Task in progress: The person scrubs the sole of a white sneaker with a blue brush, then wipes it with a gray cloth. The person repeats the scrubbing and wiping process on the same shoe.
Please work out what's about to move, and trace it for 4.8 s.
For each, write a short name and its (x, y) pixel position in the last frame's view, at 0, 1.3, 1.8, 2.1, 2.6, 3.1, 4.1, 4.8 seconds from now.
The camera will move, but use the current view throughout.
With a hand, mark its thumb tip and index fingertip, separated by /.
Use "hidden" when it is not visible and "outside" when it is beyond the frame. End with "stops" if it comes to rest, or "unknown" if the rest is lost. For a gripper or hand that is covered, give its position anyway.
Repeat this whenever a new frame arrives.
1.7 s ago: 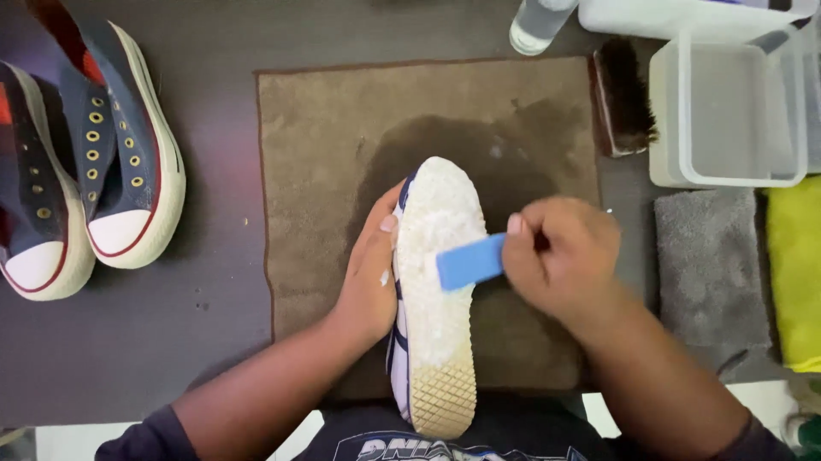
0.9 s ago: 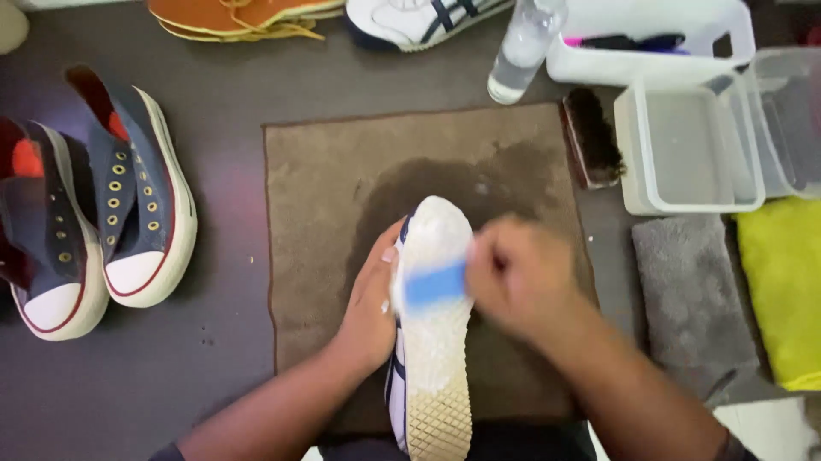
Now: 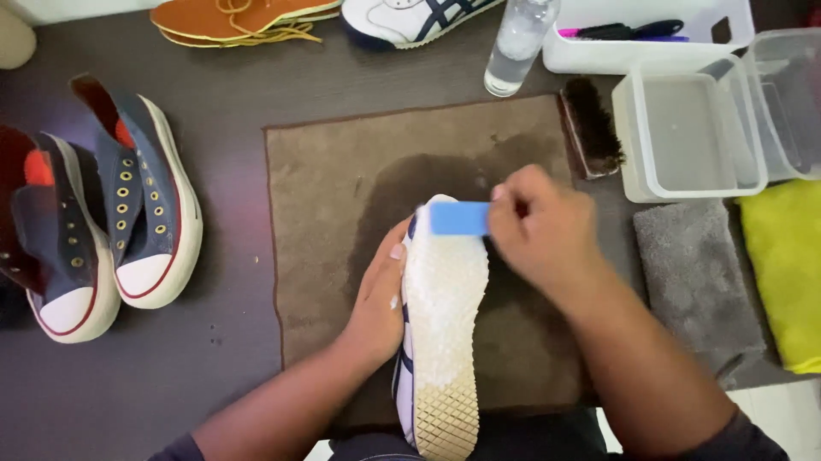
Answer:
white sneaker with navy stripes: (441, 325) (429, 319) (418, 316) (418, 311) (419, 315) (417, 358) (417, 338) (412, 335)
blue scrub brush with red handle: (480, 219) (533, 187) (517, 219) stops
gray cloth: (698, 286) (698, 286) (698, 286) (698, 286) (695, 276) (357, 267) (421, 226) (408, 263)
left hand: (395, 250)/(423, 215) (369, 250)/(396, 212) (361, 252)/(384, 216) (366, 242)/(388, 214) (367, 242)/(390, 210) (360, 246)/(388, 208) (381, 259)/(396, 209) (358, 271)/(390, 200)
right hand: (502, 188)/(508, 207) (542, 203)/(552, 192) (527, 247)/(536, 245) (647, 271)/(699, 233) (720, 289)/(726, 243) (373, 321)/(348, 234) (402, 164)/(423, 161) (449, 223)/(446, 130)

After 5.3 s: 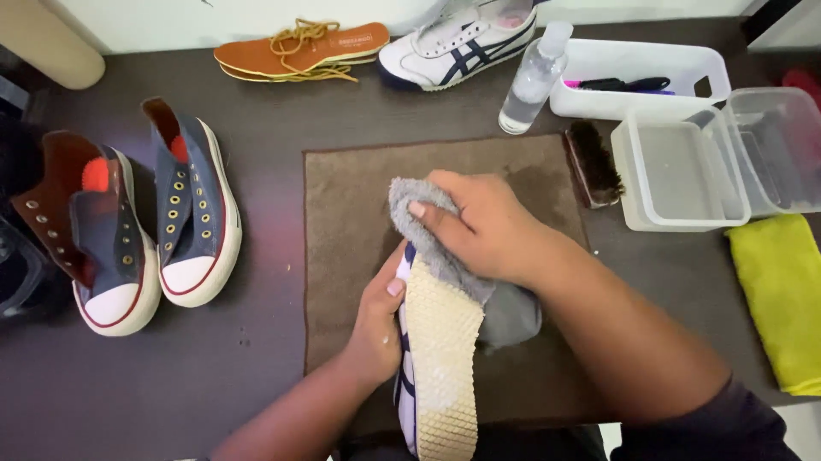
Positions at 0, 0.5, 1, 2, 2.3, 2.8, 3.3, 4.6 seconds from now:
white sneaker with navy stripes: (437, 339) (440, 333) (432, 340) (433, 334) (428, 330) (430, 336) (431, 324) (429, 319)
gray cloth: (449, 256) (506, 163) (426, 250) (524, 312) (433, 332) (480, 355) (478, 388) (489, 240)
left hand: (403, 272)/(437, 226) (399, 277)/(427, 221) (396, 271)/(421, 224) (391, 271)/(413, 221) (384, 274)/(397, 225) (392, 269)/(411, 226) (391, 269)/(405, 226) (384, 267)/(407, 223)
right hand: (415, 206)/(446, 221) (532, 103)/(514, 112) (450, 289)/(410, 255) (571, 301)/(543, 281) (422, 358)/(426, 325) (542, 373)/(482, 311) (463, 434)/(465, 404) (491, 259)/(499, 219)

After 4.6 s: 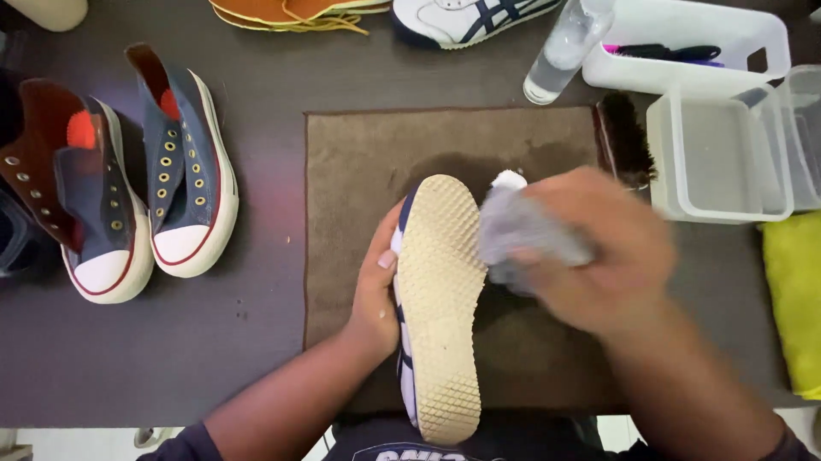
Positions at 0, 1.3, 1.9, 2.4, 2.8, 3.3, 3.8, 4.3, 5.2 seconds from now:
white sneaker with navy stripes: (439, 307) (441, 309) (443, 258) (453, 241) (462, 306) (430, 287) (431, 283) (432, 291) (436, 313)
blue scrub brush with red handle: (511, 182) (511, 182) (511, 182) (511, 182) (511, 182) (511, 182) (561, 199) (583, 200) (585, 204)
gray cloth: (523, 238) (700, 267) (648, 293) (721, 307) stops
left hand: (393, 251)/(419, 200) (396, 247)/(419, 205) (374, 236)/(370, 179) (393, 265)/(380, 205) (417, 222)/(468, 223) (429, 228)/(450, 225) (423, 225)/(456, 201) (428, 230)/(443, 181) (441, 258)/(461, 207)
right hand: (517, 253)/(528, 207) (696, 215)/(677, 231) (608, 301)/(645, 267) (528, 314)/(551, 240) (572, 278)/(511, 205) (542, 215)/(567, 183) (558, 222)/(579, 209) (572, 210)/(591, 199) (590, 207)/(596, 198)

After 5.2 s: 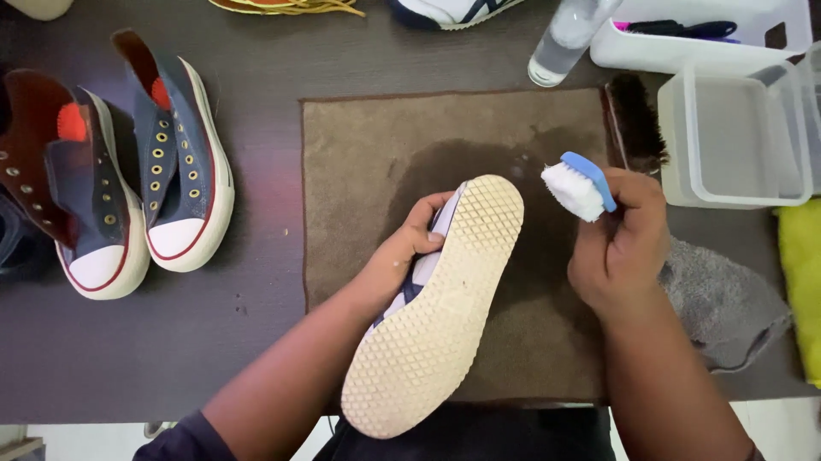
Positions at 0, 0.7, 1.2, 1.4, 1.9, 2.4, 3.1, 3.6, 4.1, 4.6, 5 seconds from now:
white sneaker with navy stripes: (436, 307) (446, 325) (449, 327) stops
blue scrub brush with red handle: (593, 195) (578, 231) (563, 240) (546, 253) (568, 234) (534, 290) (546, 281) (554, 243) (533, 292) (562, 232) (539, 270)
left hand: (441, 251)/(461, 198) (446, 264)/(471, 199) (474, 235)/(486, 213) (477, 240)/(492, 217) (469, 237)/(485, 212) (458, 236)/(476, 215) (453, 237)/(472, 216) (457, 239)/(478, 220) (465, 246)/(484, 221) (471, 251)/(487, 223) (472, 252)/(487, 225)
right hand: (597, 197)/(602, 187) (602, 232)/(573, 207) (574, 207)/(578, 216) (561, 214)/(567, 230) (582, 202)/(589, 220) (539, 259)/(549, 271) (553, 241)/(559, 265) (586, 211)/(578, 226) (542, 254)/(547, 275) (580, 201)/(587, 223) (553, 235)/(563, 261)

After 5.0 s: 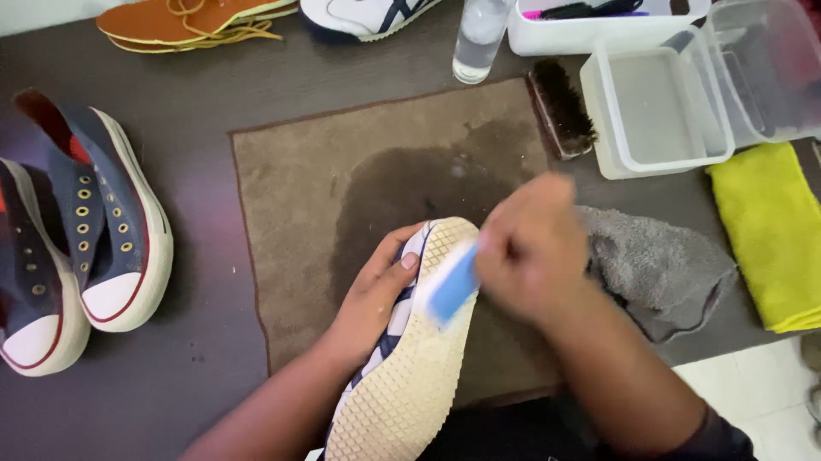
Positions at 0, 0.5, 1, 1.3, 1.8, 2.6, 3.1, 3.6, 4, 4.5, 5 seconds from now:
blue scrub brush with red handle: (467, 271) (469, 273) (471, 245) (489, 223) (439, 309) (469, 276) (467, 268) (439, 300) (459, 268) (492, 213) (454, 273)
left hand: (414, 261)/(431, 230) (417, 262)/(430, 231) (415, 261)/(431, 231) (422, 267)/(437, 232) (413, 264)/(428, 229) (408, 258)/(420, 225) (405, 254)/(416, 220) (405, 258)/(417, 224) (409, 262)/(420, 226) (424, 270)/(430, 232) (416, 267)/(421, 228)
right hand: (486, 231)/(503, 255) (462, 231)/(479, 248) (481, 208)/(492, 223) (510, 182)/(520, 201) (436, 270)/(461, 277) (477, 243)/(500, 261) (477, 230)/(500, 254) (446, 260)/(468, 273) (462, 229)/(479, 250) (522, 171)/(529, 199) (460, 232)/(482, 253)

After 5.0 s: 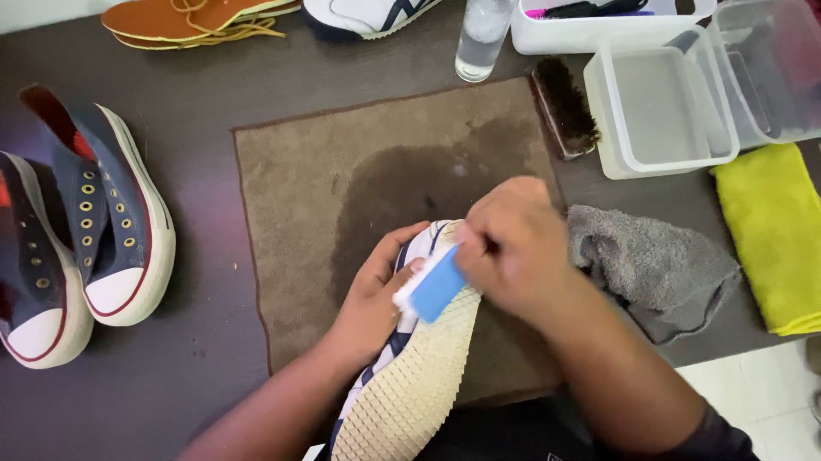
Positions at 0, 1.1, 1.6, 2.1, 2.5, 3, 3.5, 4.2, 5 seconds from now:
blue scrub brush with red handle: (453, 270) (500, 227) (477, 243) (497, 231) (488, 240) (508, 215) (466, 252) (492, 232) (471, 270)
right hand: (459, 229)/(481, 250) (522, 177)/(525, 209) (495, 183)/(510, 228) (513, 175)/(527, 213) (498, 192)/(516, 222) (524, 169)/(542, 200) (474, 207)/(489, 230) (501, 185)/(519, 211) (475, 216)/(509, 249)

